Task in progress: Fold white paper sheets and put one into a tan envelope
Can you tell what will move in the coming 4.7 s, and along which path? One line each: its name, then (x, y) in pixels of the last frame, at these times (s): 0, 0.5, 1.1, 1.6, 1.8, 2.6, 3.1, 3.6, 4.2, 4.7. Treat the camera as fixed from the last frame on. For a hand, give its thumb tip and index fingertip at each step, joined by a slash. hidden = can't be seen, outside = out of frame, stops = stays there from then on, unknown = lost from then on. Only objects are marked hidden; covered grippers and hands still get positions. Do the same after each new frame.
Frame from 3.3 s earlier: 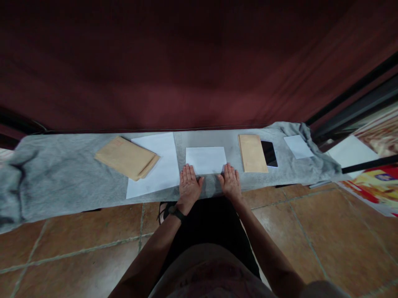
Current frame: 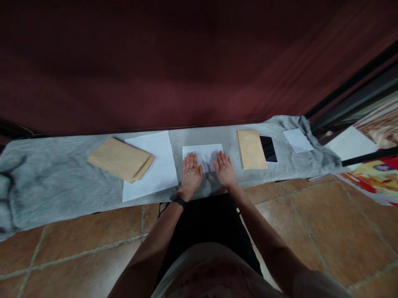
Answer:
left hand: (199, 167)/(195, 155) (202, 163)/(201, 152) (197, 157)/(192, 148) (193, 155)/(186, 147) (191, 154)/(184, 148) (202, 159)/(203, 149) (199, 156)/(196, 147) (199, 162)/(190, 153) (196, 171)/(189, 160) (204, 180)/(204, 167)
right hand: (214, 163)/(217, 154) (202, 159)/(203, 152) (205, 155)/(207, 147) (212, 153)/(217, 146) (216, 153)/(220, 146) (204, 155)/(204, 149) (206, 153)/(208, 146) (213, 160)/(217, 151) (223, 166)/(225, 157) (204, 177)/(203, 167)

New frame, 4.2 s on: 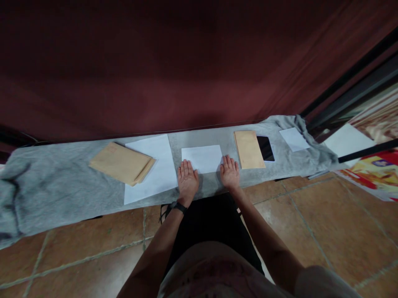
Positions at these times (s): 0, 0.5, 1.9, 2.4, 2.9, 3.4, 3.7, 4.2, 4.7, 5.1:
left hand: (195, 172)/(189, 162) (203, 180)/(204, 168) (197, 177)/(188, 168) (204, 173)/(203, 162) (200, 170)/(193, 159) (197, 168)/(187, 159) (202, 167)/(196, 157) (203, 165)/(200, 155) (199, 164)/(190, 155) (197, 162)/(189, 155)
right hand: (222, 166)/(224, 158) (204, 178)/(202, 168) (216, 173)/(221, 163) (205, 169)/(203, 161) (211, 166)/(213, 156) (215, 165)/(219, 156) (209, 164)/(210, 155) (205, 163)/(205, 155) (210, 161)/(214, 152) (213, 159)/(216, 152)

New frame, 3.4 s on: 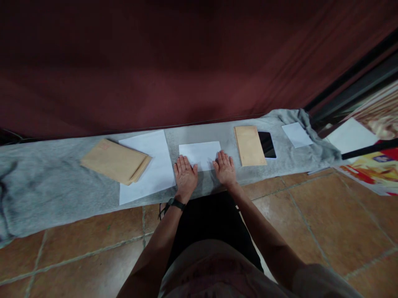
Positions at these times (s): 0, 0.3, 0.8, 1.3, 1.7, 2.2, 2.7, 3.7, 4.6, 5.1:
left hand: (195, 166)/(185, 157) (200, 165)/(195, 154) (202, 163)/(198, 152) (197, 161)/(188, 152) (196, 159)/(187, 152) (201, 159)/(198, 149) (195, 157)/(187, 149) (199, 152)/(196, 143) (196, 167)/(189, 157) (198, 173)/(195, 162)
right hand: (214, 163)/(218, 153) (208, 162)/(209, 152) (204, 160)/(203, 152) (209, 159)/(213, 149) (212, 156)/(215, 148) (204, 157)/(204, 149) (210, 156)/(213, 147) (203, 150)/(204, 143) (219, 158)/(221, 150) (221, 159)/(221, 155)

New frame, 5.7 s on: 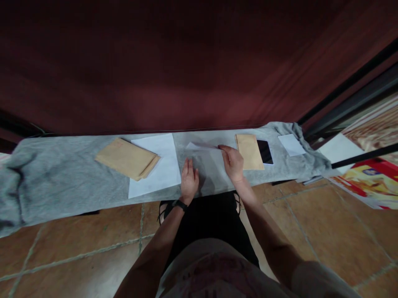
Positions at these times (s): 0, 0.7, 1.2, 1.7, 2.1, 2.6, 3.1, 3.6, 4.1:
folded white paper sheet: (205, 151) (206, 168) (207, 169) (207, 163) (207, 160) stops
left hand: (197, 170)/(193, 160) (197, 177)/(200, 166) (195, 182)/(204, 174) (197, 171)/(198, 172) (195, 167)/(197, 169) (194, 166)/(193, 161) (194, 166)/(193, 159) (206, 179)/(206, 168) (207, 179)/(197, 168)
right hand: (222, 154)/(218, 151) (218, 183)/(211, 179) (224, 183)/(217, 173) (223, 168)/(221, 167) (220, 164)/(219, 166) (219, 162)/(218, 161) (219, 163)/(220, 158) (207, 177)/(205, 168) (214, 176)/(216, 165)

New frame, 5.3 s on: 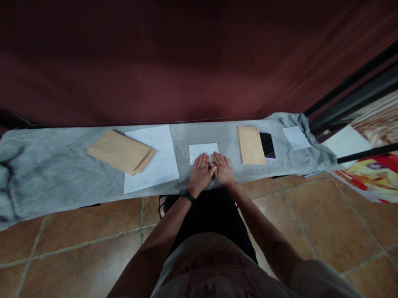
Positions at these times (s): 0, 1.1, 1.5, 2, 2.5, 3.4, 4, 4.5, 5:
left hand: (213, 167)/(207, 156) (202, 163)/(195, 152) (217, 166)/(217, 155) (207, 160)/(202, 150) (199, 161)/(191, 151) (213, 156)/(206, 147) (207, 158)/(198, 147) (206, 159)/(195, 148) (212, 161)/(208, 149)
right hand: (213, 165)/(212, 156) (215, 166)/(217, 156) (218, 159)/(214, 153) (212, 159)/(214, 150) (213, 160)/(216, 150) (213, 156)/(213, 148) (212, 156)/(213, 147) (213, 153)/(214, 146) (216, 155)/(214, 148)

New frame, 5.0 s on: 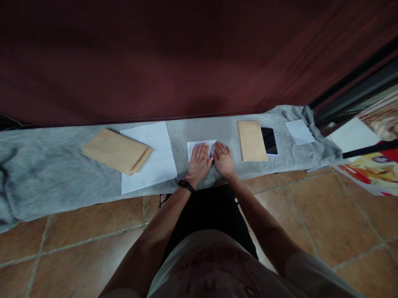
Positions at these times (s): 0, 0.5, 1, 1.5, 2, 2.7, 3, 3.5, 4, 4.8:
left hand: (211, 159)/(207, 147) (211, 156)/(211, 144) (202, 154)/(198, 143) (202, 153)/(195, 142) (201, 153)/(191, 143) (195, 157)/(188, 147) (202, 161)/(200, 150) (205, 167)/(203, 155) (205, 168)/(195, 155) (223, 165)/(218, 154)
right hand: (216, 152)/(213, 145) (214, 152)/(213, 145) (212, 151)/(212, 144) (211, 148)/(211, 141) (211, 151)/(215, 141) (212, 151)/(216, 142) (212, 153)/(212, 144) (206, 164)/(207, 153) (211, 167)/(214, 155) (216, 170)/(216, 157)

